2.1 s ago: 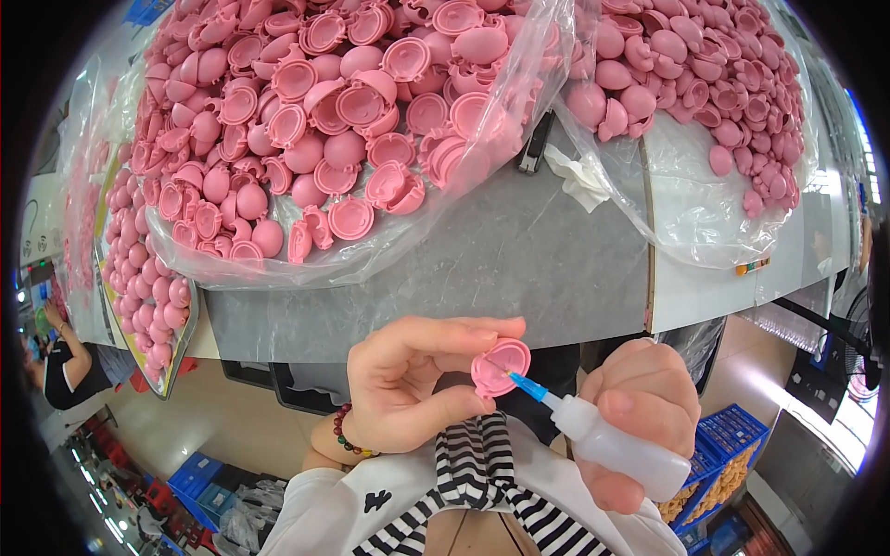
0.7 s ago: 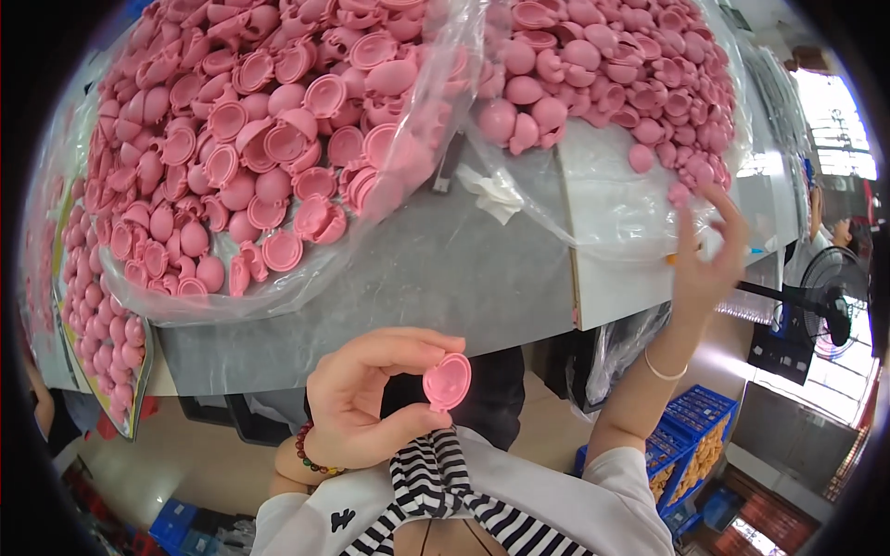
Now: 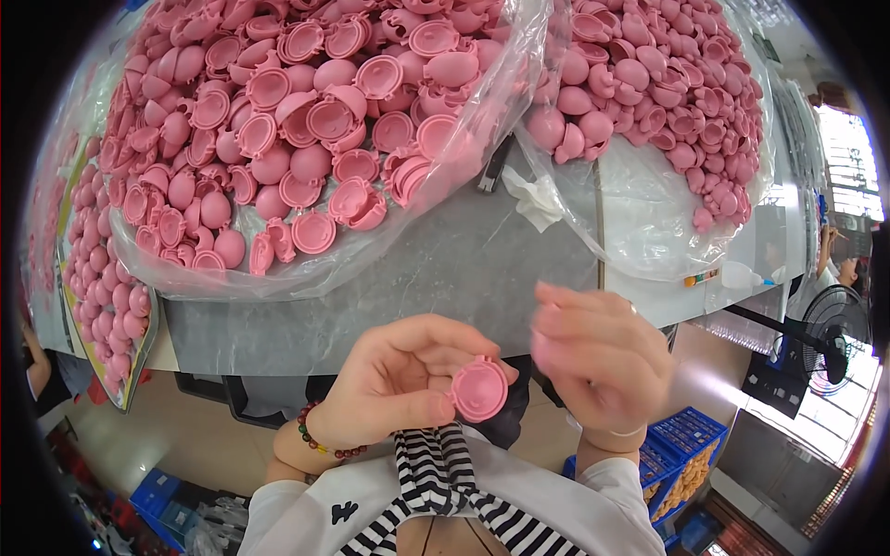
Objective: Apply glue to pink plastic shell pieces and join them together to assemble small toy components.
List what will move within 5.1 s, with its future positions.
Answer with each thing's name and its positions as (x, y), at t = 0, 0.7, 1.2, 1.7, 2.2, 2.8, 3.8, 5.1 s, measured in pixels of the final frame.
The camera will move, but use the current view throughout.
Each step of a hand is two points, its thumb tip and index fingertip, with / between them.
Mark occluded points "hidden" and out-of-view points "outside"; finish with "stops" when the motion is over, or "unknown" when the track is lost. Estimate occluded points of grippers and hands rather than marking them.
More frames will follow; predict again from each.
glue bottle with blue nozzle: (738, 277) (738, 277) (738, 277) (738, 277) (738, 277) (740, 279) (671, 365) (596, 454)
pink rimmed half shell: (478, 389) (485, 375) (491, 378) (527, 392) (531, 412) (426, 381) hidden hidden
pink domed shell piece: (544, 347) (505, 388) (505, 380) (532, 394) (533, 409) (425, 385) hidden hidden
pink rimmed half shell: (260, 254) (260, 254) (260, 254) (260, 254) (260, 254) (260, 254) (290, 301) (490, 375)
left hand: (457, 409)/(478, 340) (471, 411)/(480, 330) (482, 406)/(499, 337) (508, 439)/(503, 330) (522, 442)/(543, 352) (381, 396)/(459, 355) (294, 321)/(275, 322) (481, 426)/(466, 343)
right hand: (561, 355)/(572, 345) (498, 399)/(515, 384) (507, 387)/(512, 362) (501, 385)/(522, 376) (523, 485)/(565, 365) (744, 275)/(755, 278) (676, 387)/(667, 329) (591, 530)/(577, 411)

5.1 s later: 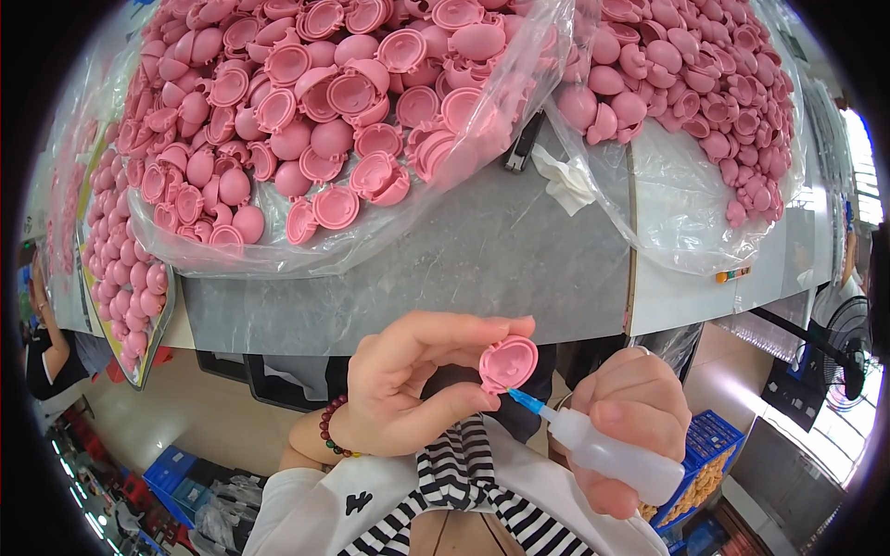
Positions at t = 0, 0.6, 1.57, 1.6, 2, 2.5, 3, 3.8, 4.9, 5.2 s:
glue bottle with blue nozzle: (615, 456) (624, 442) (772, 285) (775, 283) (775, 283) (775, 283) (775, 283) (775, 283) (774, 297) (735, 317)
pink rimmed half shell: (509, 363) (503, 370) (490, 392) (496, 392) (501, 374) (509, 364) (524, 380) (558, 404) hidden hidden
pink domed shell piece: hidden hidden hidden hidden hidden (650, 326) (541, 384) (564, 402) hidden hidden
left hand: (496, 416)/(485, 327) (496, 424)/(486, 336) (462, 408)/(505, 335) (463, 411)/(506, 333) (497, 420)/(502, 346) (494, 409)/(502, 324) (517, 427)/(531, 345) (540, 464)/(582, 348) (121, 268)/(104, 253) (301, 239)/(289, 207)
right hand: (601, 537)/(598, 406) (612, 529)/(617, 384) (786, 297)/(801, 310) (794, 306)/(808, 323) (703, 155)/(713, 118) (609, 362)/(644, 318) (534, 394)/(548, 366) (522, 436)/(551, 379) (782, 291)/(781, 281) (737, 325)/(746, 292)

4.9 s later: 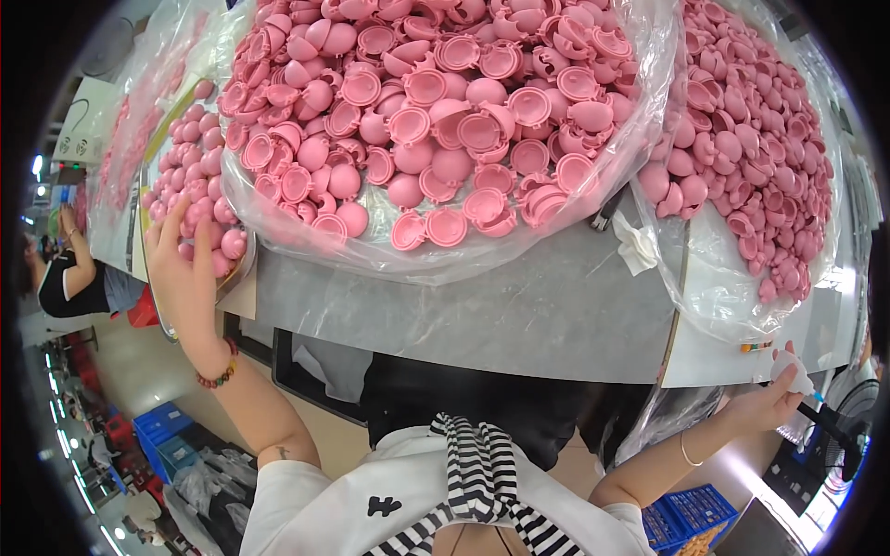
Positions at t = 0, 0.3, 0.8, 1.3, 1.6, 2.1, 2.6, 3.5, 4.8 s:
glue bottle with blue nozzle: (790, 373) (752, 384) (631, 405) (697, 411) (667, 456) (675, 442) (678, 428) (788, 346) (788, 346)
pink rimmed half shell: (407, 231) (418, 228) (551, 385) (564, 385) (566, 383) (566, 384) (557, 380) (539, 409) (564, 391)
left hand: (198, 218)/(183, 198) (408, 245)/(406, 214) (535, 375)/(567, 353) (537, 415)/(577, 341) (538, 415)/(573, 346) (538, 414)/(572, 345) (544, 415)/(564, 358) (501, 441)/(546, 371) (548, 409)/(571, 356)
right hand: (797, 367)/(798, 358) (753, 389)/(765, 363) (615, 437)/(614, 380) (678, 467)/(703, 372) (620, 539)/(647, 427) (627, 533)/(656, 415) (635, 522)/(658, 401) (798, 374)/(811, 398) (571, 403)/(596, 372)

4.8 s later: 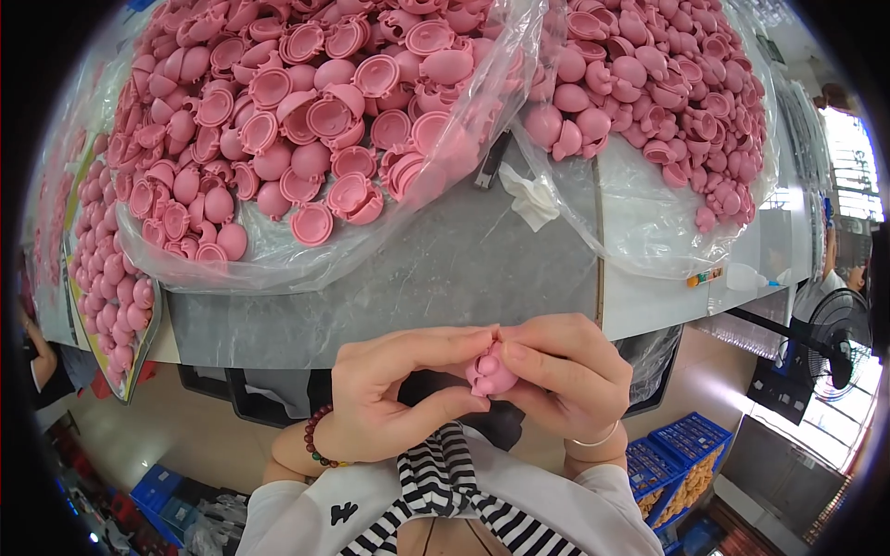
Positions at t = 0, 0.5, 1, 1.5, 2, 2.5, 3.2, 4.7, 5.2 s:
glue bottle with blue nozzle: (744, 278) (744, 278) (744, 278) (753, 278) (701, 334) (633, 387) (585, 445) (754, 275) (746, 268)
pink rimmed half shell: (483, 373) (518, 390) (462, 376) hidden hidden hidden hidden hidden hidden
pink domed shell piece: (498, 370) (525, 390) (462, 380) hidden hidden hidden hidden hidden hidden
pink rimmed half shell: (311, 224) (311, 224) (311, 224) (311, 224) (306, 238) (367, 398) (487, 367) (469, 390) (476, 375)
left hand: (471, 395)/(477, 335) (495, 432)/(499, 325) (442, 399)/(469, 338) (106, 256)/(91, 238) (317, 269)/(309, 229) (350, 409)/(346, 360) (461, 398)/(478, 331) (439, 409)/(477, 340) (468, 418)/(471, 344)
right hand: (494, 385)/(506, 349) (496, 380)/(523, 361) (673, 392)/(711, 317) (746, 267)/(751, 266) (695, 331)/(704, 301) (635, 423)/(646, 345) (572, 523)/(568, 397) (743, 269)/(760, 272) (703, 216)/(717, 197)

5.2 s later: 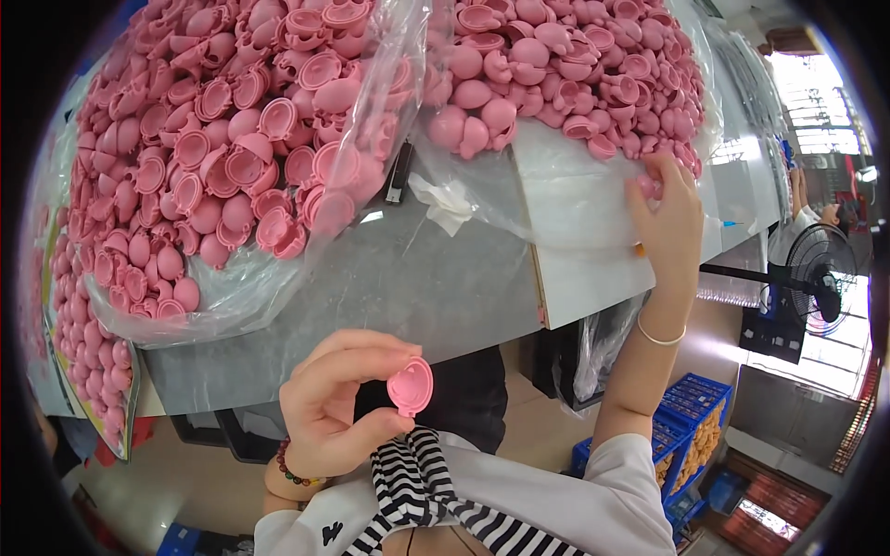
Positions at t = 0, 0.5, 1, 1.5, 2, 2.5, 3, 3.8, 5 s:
glue bottle with blue nozzle: (711, 227) (711, 227) (711, 227) (711, 227) (711, 227) (711, 227) (702, 227) (655, 291) (483, 359)
pink rimmed half shell: (410, 385) (409, 374) (453, 392) (466, 391) (490, 387) (483, 408) (330, 398) hidden hidden
pink domed shell piece: (648, 188) (619, 198) (445, 386) (451, 387) (469, 391) (464, 407) (297, 408) hidden hidden
pink rimmed half shell: (170, 313) (170, 313) (170, 313) (170, 313) (170, 313) (170, 313) (170, 313) (169, 320) (405, 372)
left hand: (416, 426)/(401, 356) (394, 411)/(378, 342) (436, 408)/(429, 358) (445, 409)/(444, 362) (452, 418)/(455, 344) (475, 470)/(481, 375) (264, 451)/(318, 380) (184, 318)/(165, 297) (397, 405)/(387, 329)
right hand: (642, 182)/(654, 160) (627, 201)/(632, 181) (446, 406)/(447, 358) (457, 410)/(460, 364) (451, 388)/(459, 372) (493, 472)/(481, 347) (703, 226)/(723, 233) (654, 285)/(661, 260) (546, 393)/(509, 290)

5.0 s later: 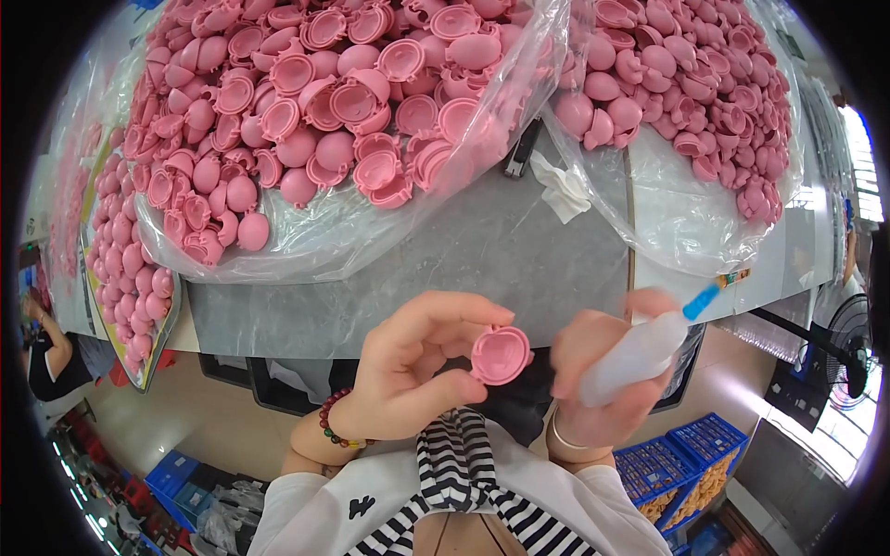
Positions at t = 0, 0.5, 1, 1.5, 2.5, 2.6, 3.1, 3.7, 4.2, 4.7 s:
glue bottle with blue nozzle: (633, 359) (629, 447) (618, 453) (626, 435) (771, 284) (771, 275) stops
pink rimmed half shell: (501, 354) (500, 360) (506, 363) (504, 366) (476, 367) (485, 374) (488, 365) (493, 352) (511, 369) (539, 380)
pink domed shell piece: hidden hidden hidden hidden hidden hidden (708, 177) (557, 278) (530, 370) (547, 383)
left hand: (481, 387)/(491, 306) (479, 396)/(491, 308) (482, 399)/(498, 327) (488, 408)/(496, 330) (435, 398)/(475, 316) (465, 427)/(476, 329) (475, 409)/(476, 320) (474, 393)/(484, 306) (504, 390)/(515, 325) (522, 416)/(538, 329)
right hand: (648, 401)/(618, 291) (612, 535)/(634, 396) (591, 537)/(603, 402) (609, 522)/(621, 376) (771, 284)/(786, 285) (774, 284)/(793, 290) (703, 187)/(717, 163) (567, 297)/(574, 254) (530, 378)/(538, 348) (519, 382)/(537, 371)

